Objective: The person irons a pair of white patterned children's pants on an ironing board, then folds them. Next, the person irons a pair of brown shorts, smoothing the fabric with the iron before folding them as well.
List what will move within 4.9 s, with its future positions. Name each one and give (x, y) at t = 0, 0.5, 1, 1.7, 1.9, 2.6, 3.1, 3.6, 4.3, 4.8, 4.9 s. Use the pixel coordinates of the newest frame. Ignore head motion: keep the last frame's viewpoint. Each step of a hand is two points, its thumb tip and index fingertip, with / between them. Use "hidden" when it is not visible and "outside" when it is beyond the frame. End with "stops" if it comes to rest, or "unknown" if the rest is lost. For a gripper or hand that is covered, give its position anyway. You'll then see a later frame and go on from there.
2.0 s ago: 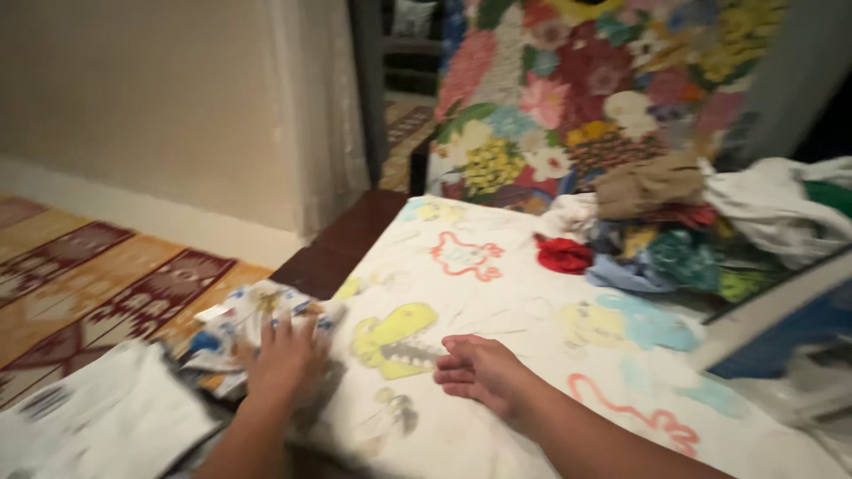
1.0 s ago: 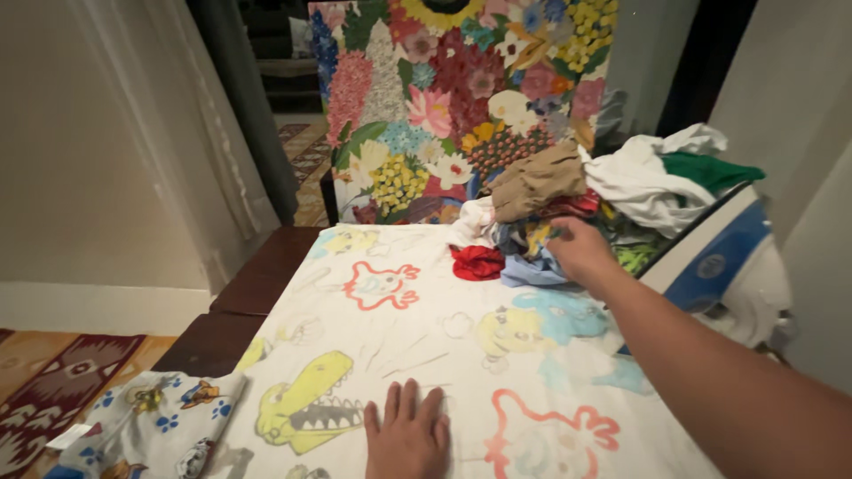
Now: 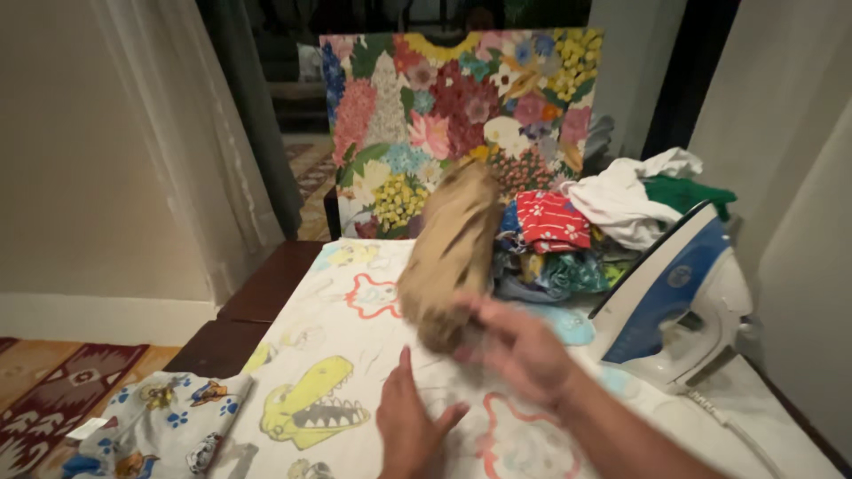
brown shorts: (450, 253) (418, 286) (419, 325) (454, 369) (423, 366) (414, 407) (431, 402) (416, 400) (430, 350) (412, 385) (412, 391)
left hand: (459, 403)/(405, 347) (386, 249)/(403, 242) (277, 279)/(272, 278) (368, 371)/(353, 350) (340, 365)/(327, 344) (300, 431)/(298, 447) (296, 439)/(272, 416) (340, 433)/(338, 441) (327, 288)/(332, 288) (278, 368)/(283, 388) (286, 399)/(291, 416)
right hand: (487, 304)/(456, 296) (512, 356)/(509, 350) (572, 323)/(567, 323) (571, 393)/(595, 377) (552, 394)/(556, 378) (584, 404)/(576, 406) (613, 387)/(604, 398) (554, 410)/(556, 398) (516, 410)/(529, 355) (586, 396)/(576, 389) (575, 408)/(574, 393)

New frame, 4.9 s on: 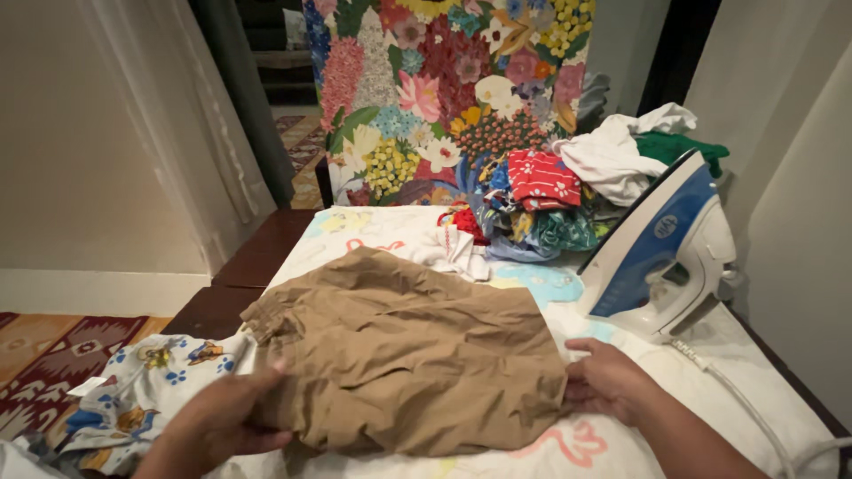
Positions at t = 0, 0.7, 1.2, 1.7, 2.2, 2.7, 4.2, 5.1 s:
brown shorts: (406, 353) (409, 353) (395, 154) (415, 335) (402, 368) (403, 375) (405, 361) (415, 371)
left hand: (283, 360)/(289, 377) (300, 376)/(299, 350) (264, 162)/(235, 146) (287, 387)/(268, 356) (260, 399)/(228, 367) (284, 356)/(281, 320) (282, 382)/(248, 368) (365, 326)/(369, 314)
right hand: (560, 360)/(560, 347) (547, 344)/(535, 342) (574, 178)/(559, 172) (582, 374)/(573, 351) (569, 352)/(569, 343) (561, 332)/(555, 336) (572, 378)/(579, 349) (566, 332)/(565, 335)

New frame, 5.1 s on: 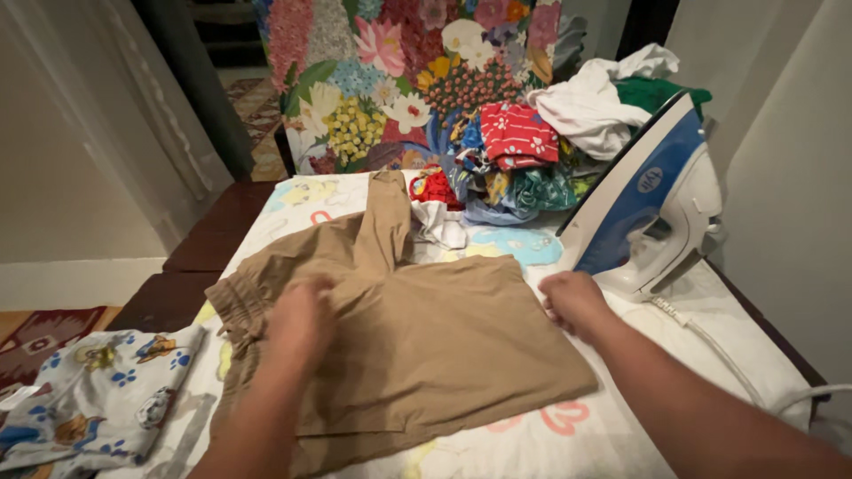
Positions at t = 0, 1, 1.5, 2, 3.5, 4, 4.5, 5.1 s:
brown shorts: (386, 339) (382, 339) (368, 336) stops
blue and white steam iron: (646, 202) (646, 202) (646, 202) (646, 202) (529, 329) (535, 300) (551, 313) (487, 303)
left hand: (324, 299)/(328, 285) (392, 266)/(392, 247) (412, 321)/(401, 296) (383, 352)/(368, 322) (344, 362)/(338, 331) stops
right hand: (542, 287)/(541, 290) (523, 253)/(527, 244) (507, 322)/(507, 292) (441, 362)/(440, 330) (499, 284)/(520, 281) (499, 249)/(532, 250) (520, 267)/(547, 254) (457, 262)/(484, 252)

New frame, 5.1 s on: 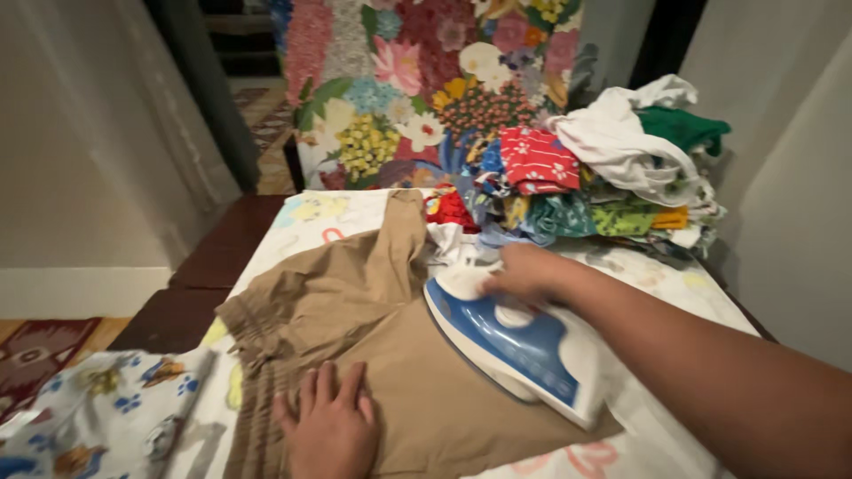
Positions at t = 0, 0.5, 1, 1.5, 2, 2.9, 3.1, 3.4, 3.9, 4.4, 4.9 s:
blue and white steam iron: (516, 339) (556, 356) (634, 384) (520, 362) (473, 357) (396, 412) (451, 409) (409, 396) (407, 395) (405, 403) (446, 399)
left hand: (363, 398)/(354, 358) (364, 391)/(357, 355) (366, 399)/(358, 363) (343, 392)/(328, 366) (273, 386)/(253, 398) (231, 382)/(236, 395) (233, 378)/(238, 392) (240, 377)/(244, 394) (241, 375)/(244, 388) stops
right hand: (485, 294)/(511, 283) (524, 300)/(558, 296) (599, 320)/(633, 304) (488, 321)/(499, 306) (447, 313)/(472, 297) (380, 371)/(386, 341) (431, 360)/(440, 332) (382, 337)/(407, 316) (395, 352)/(398, 329) (401, 365)/(395, 338) (419, 352)/(423, 324)

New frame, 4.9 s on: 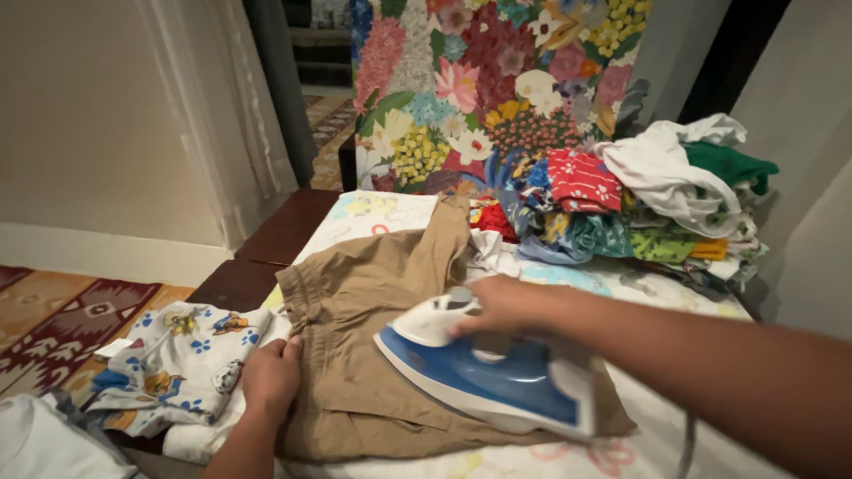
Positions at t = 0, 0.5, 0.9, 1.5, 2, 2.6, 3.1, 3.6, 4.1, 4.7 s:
blue and white steam iron: (490, 366) (556, 366) (603, 376) (625, 362) (467, 353) (581, 355) (564, 345) (642, 365) (609, 340) (615, 341)
left hand: (293, 338)/(290, 351) (294, 339)/(288, 353) (294, 341)/(285, 358) (298, 343)/(290, 364) (293, 346)/(283, 365) (300, 343)/(290, 362) (300, 343)/(291, 361) (375, 292)/(375, 279) (450, 274)/(446, 271) (381, 319)/(389, 299)
right hand: (458, 335)/(462, 313) (540, 345)/(528, 314) (573, 333)/(576, 308) (607, 338)/(606, 316) (441, 331)/(457, 309) (552, 304)/(585, 303) (537, 310)/(559, 288) (615, 326)/(633, 310) (591, 310)/(597, 295) (586, 305)/(593, 299)

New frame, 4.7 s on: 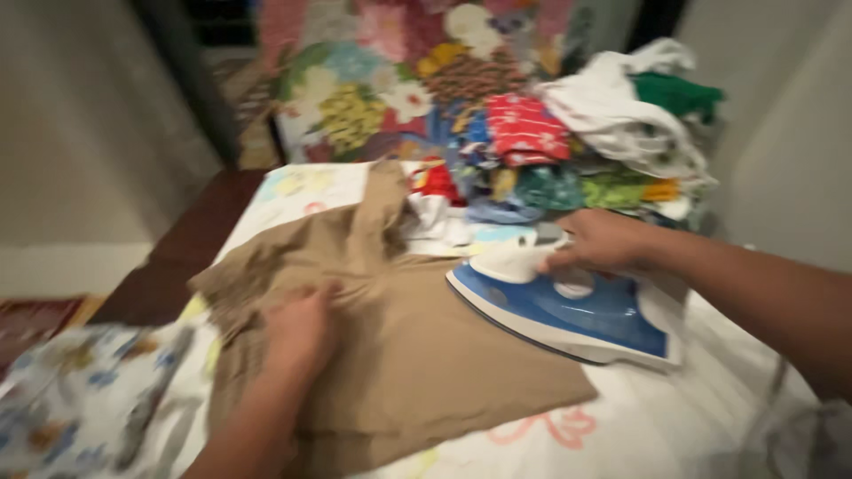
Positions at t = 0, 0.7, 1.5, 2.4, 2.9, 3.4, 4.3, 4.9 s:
brown shorts: (366, 339) (366, 330) (366, 330) (366, 330) (366, 330) (374, 324) (380, 391) (375, 346)
blue and white steam iron: (570, 299) (356, 380) (372, 383) (620, 296) (642, 211) (664, 236) stops
left hand: (321, 312)/(328, 288) (192, 391)/(189, 408) (183, 392)/(186, 413) (189, 389)/(184, 405) (185, 390)/(181, 408) (221, 361)/(201, 371) (226, 408)/(175, 384) (148, 297)/(147, 286)
right hand: (535, 268)/(543, 259) (307, 355)/(330, 327) (316, 356)/(341, 323) (616, 249)/(640, 261) (651, 230)/(671, 229) (587, 377)/(605, 366) (458, 272)/(457, 271) (513, 187)/(513, 188)

